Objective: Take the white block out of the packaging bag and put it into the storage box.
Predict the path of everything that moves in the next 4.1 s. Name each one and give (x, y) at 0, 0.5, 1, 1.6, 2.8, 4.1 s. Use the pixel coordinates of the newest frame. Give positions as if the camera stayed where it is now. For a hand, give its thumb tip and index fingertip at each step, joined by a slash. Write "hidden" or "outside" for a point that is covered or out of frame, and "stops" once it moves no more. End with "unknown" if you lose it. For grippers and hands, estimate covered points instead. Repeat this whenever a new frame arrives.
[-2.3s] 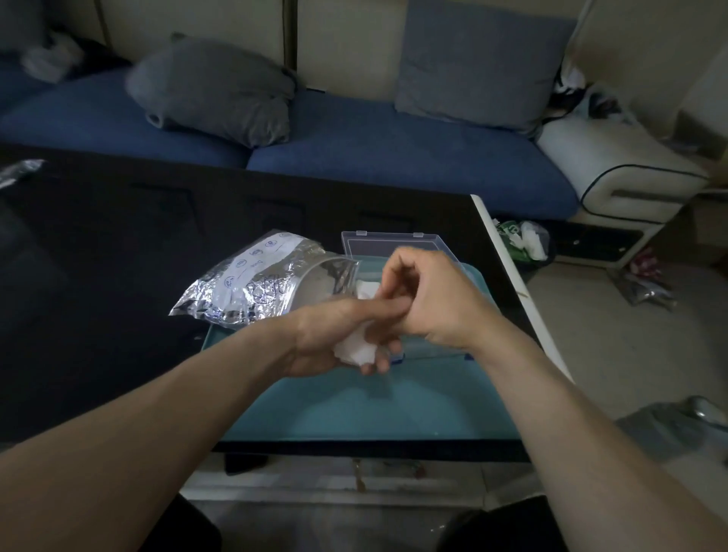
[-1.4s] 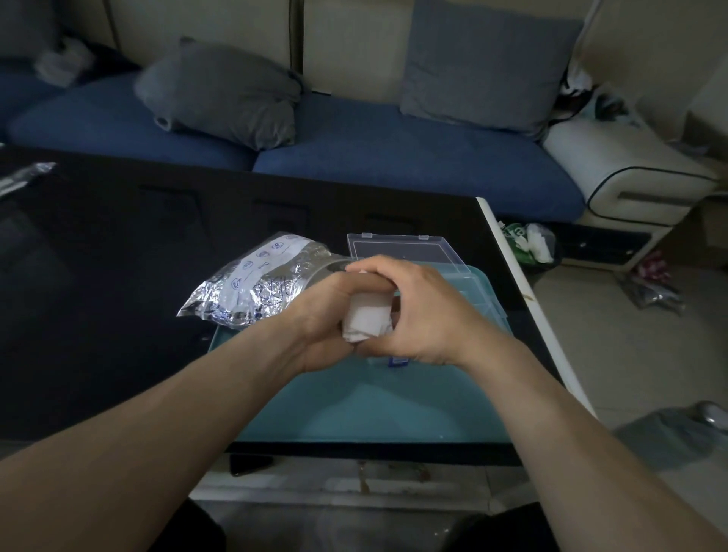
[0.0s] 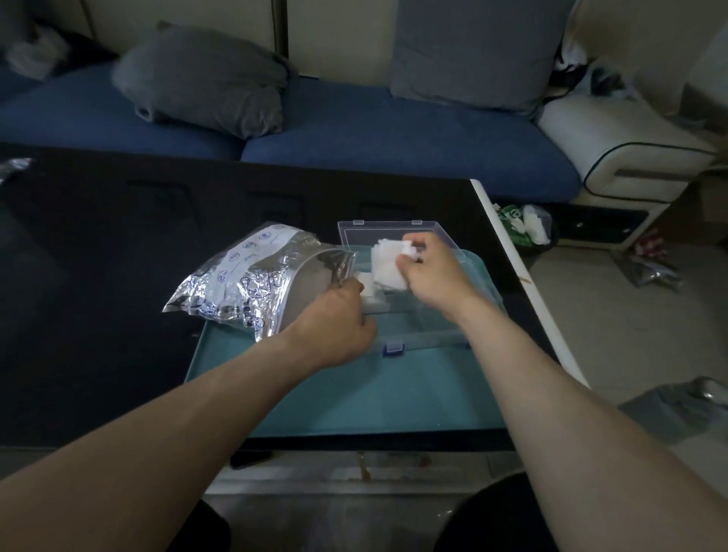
silver foil packaging bag: (262, 280) (262, 280) (262, 280) (262, 280) (262, 280) (252, 292)
stack of white square pads: (391, 264) (369, 278) (370, 282) (373, 280) (378, 284) (362, 292)
left hand: (368, 312)/(358, 290) (360, 308)/(354, 293) (365, 314)/(362, 302) (377, 318)/(371, 293) (384, 311)/(374, 294) (280, 243)/(278, 273)
right hand: (400, 255)/(402, 237) (379, 273)/(387, 257) (381, 284)/(388, 275) (381, 280)/(383, 262) (381, 289)/(384, 279) (280, 280)/(285, 265)

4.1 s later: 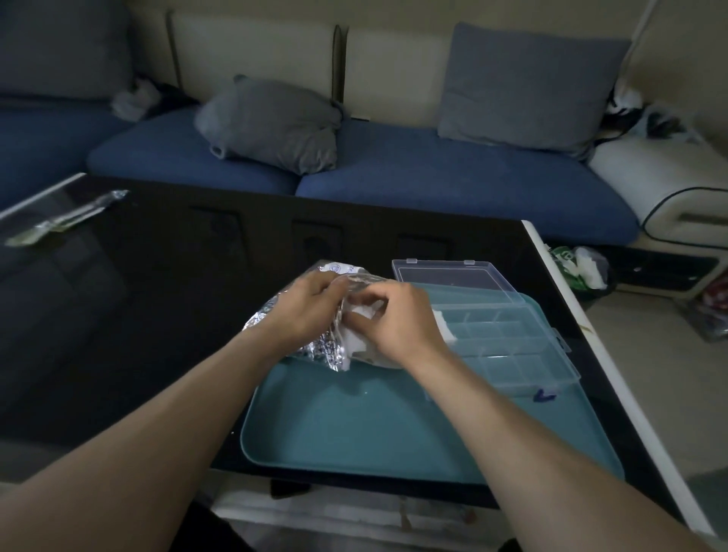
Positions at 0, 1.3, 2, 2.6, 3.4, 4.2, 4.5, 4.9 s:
stack of white square pads: (357, 322) (368, 324) (436, 303) (415, 265) (409, 279) (407, 306) (398, 298) (390, 320)
left hand: (346, 279)/(342, 307) (357, 275)/(363, 280) (353, 297)/(358, 274) (399, 268)/(416, 275) (411, 282)/(416, 290) (398, 289)/(418, 297) (410, 284)/(413, 297) (397, 304)/(406, 303)
right hand: (343, 313)/(348, 299) (358, 314)/(360, 293) (441, 306)/(442, 282) (427, 265)/(429, 273) (410, 295)/(436, 337) (416, 294)/(423, 300) (406, 284)/(414, 293) (384, 358)/(394, 269)

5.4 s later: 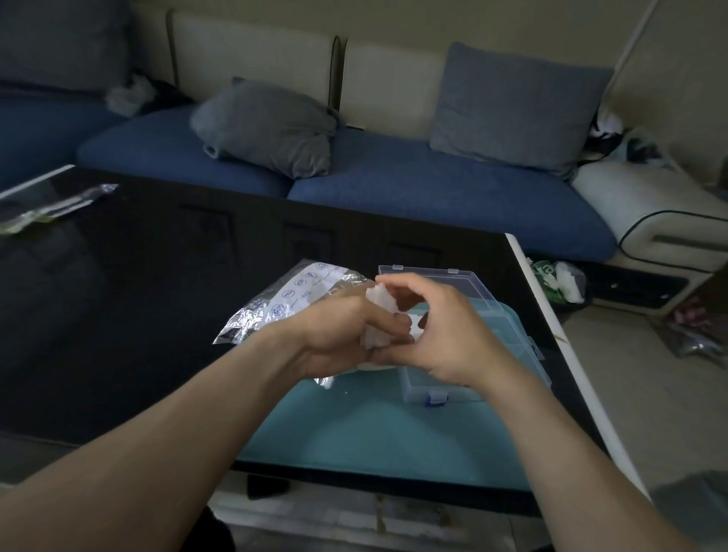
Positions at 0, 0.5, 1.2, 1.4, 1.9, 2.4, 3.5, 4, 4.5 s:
silver foil packaging bag: (293, 303) (293, 303) (293, 303) (313, 329) (301, 326) (301, 330) (294, 309) stops
stack of white square pads: (380, 315) (380, 335) (355, 267) (335, 283) (317, 292) (317, 292) (380, 273) stops
left hand: (411, 333)/(434, 307) (417, 325)/(431, 323) (385, 268)/(367, 265) (374, 319)/(332, 290) (318, 299)/(311, 312) (321, 304)/(317, 318) (391, 280)/(388, 298) (397, 290)/(396, 305) (385, 274)/(377, 287)
right hand: (367, 360)/(372, 280) (371, 376)/(356, 286) (386, 363)/(383, 321) (383, 370)/(366, 328) (352, 338)/(365, 331) (324, 353)/(346, 359) (422, 278)/(417, 284) (399, 279)/(394, 292) (384, 286)/(378, 307)

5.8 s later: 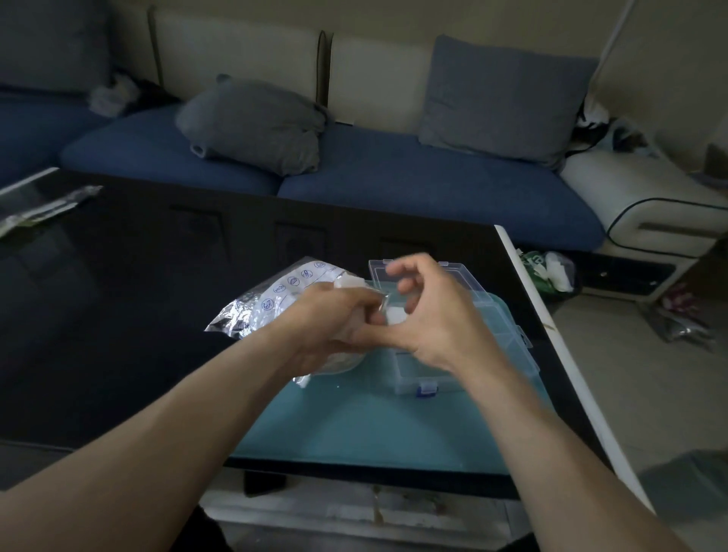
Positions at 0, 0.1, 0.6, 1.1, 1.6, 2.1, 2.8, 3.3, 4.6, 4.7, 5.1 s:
silver foil packaging bag: (284, 300) (284, 300) (284, 300) (294, 322) (288, 325) (288, 327) (281, 308) stops
stack of white square pads: (353, 294) (354, 324) (305, 247) hidden hidden hidden (316, 270) (387, 295) (381, 317) (385, 314) (389, 317)
left hand: (384, 299)/(384, 310) (386, 309)/(391, 314) (344, 242)/(326, 231) (304, 289)/(291, 301) (310, 290)/(299, 301) (312, 291)/(298, 306) (341, 262)/(323, 282) (383, 285)/(382, 297) (390, 272)/(416, 306) (387, 286)/(405, 301) (410, 284)/(430, 304)
right hand: (352, 338)/(379, 274) (346, 366)/(352, 268) (347, 343)/(367, 296) (316, 326)/(339, 293) (321, 307)/(335, 321) (330, 306)/(334, 322) (409, 307)/(417, 307) (408, 301)/(415, 305) (387, 314)/(393, 303) (396, 307)/(408, 289) (413, 302)/(410, 282)

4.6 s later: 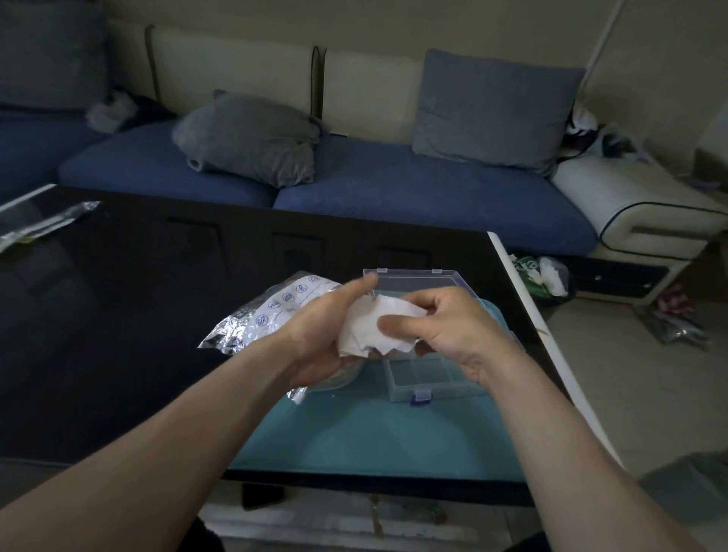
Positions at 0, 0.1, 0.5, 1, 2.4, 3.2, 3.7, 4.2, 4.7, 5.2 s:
stack of white square pads: (373, 326) (377, 322) (380, 325) (365, 302) (360, 299) (368, 299) (370, 304) (360, 298) (361, 305) (367, 312)
left hand: (381, 282)/(408, 314) (379, 295)/(397, 310) (401, 293)/(420, 312) (376, 292)/(378, 302) (364, 287)/(366, 295) (372, 290)/(375, 297) (375, 278)/(386, 288) (373, 297)/(366, 286) (363, 276)/(380, 291) (363, 271)/(398, 297)
right hand: (379, 322)/(385, 311) (388, 315)/(399, 297) (403, 311)/(401, 291) (424, 272)/(435, 269) (428, 265)/(427, 267) (386, 280)/(377, 289) (384, 278)/(394, 288) (379, 312)/(383, 294) (397, 285)/(397, 283) (381, 297)/(388, 287)

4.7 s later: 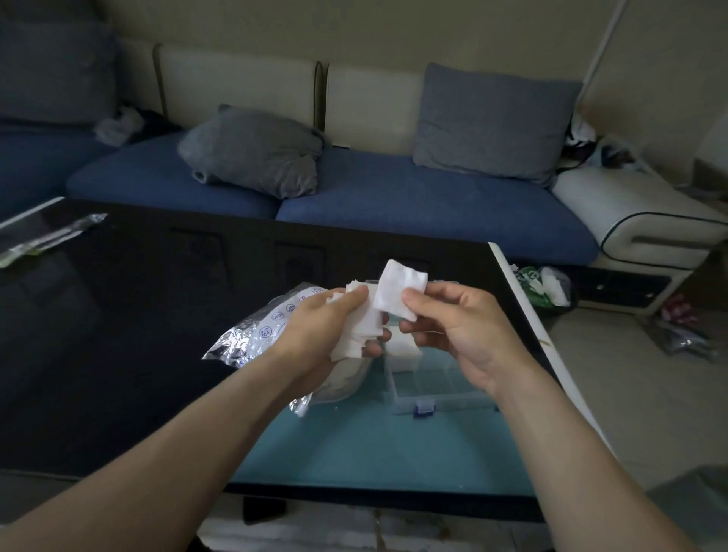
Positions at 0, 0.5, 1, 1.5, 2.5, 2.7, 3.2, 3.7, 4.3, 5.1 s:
stack of white square pads: (364, 316) (370, 324) (379, 316) (384, 303) (361, 337) (370, 346) (375, 344) (379, 355) (463, 318) (423, 344)
left hand: (366, 288)/(383, 303) (366, 283)/(400, 308) (377, 285)/(389, 311) (364, 296)/(361, 298) (385, 318)/(395, 313) (404, 339)/(409, 329) (417, 346)/(417, 334) (416, 392)/(433, 382) (400, 368)/(394, 369) (415, 378)/(404, 352)
right hand: (399, 297)/(399, 295) (383, 308)/(390, 299) (403, 305)/(407, 293) (402, 300)/(401, 287) (351, 357)/(367, 286) (363, 381)/(356, 311) (357, 386)/(359, 321) (385, 399)/(372, 322) (466, 315)/(458, 296) (428, 338)/(440, 337)

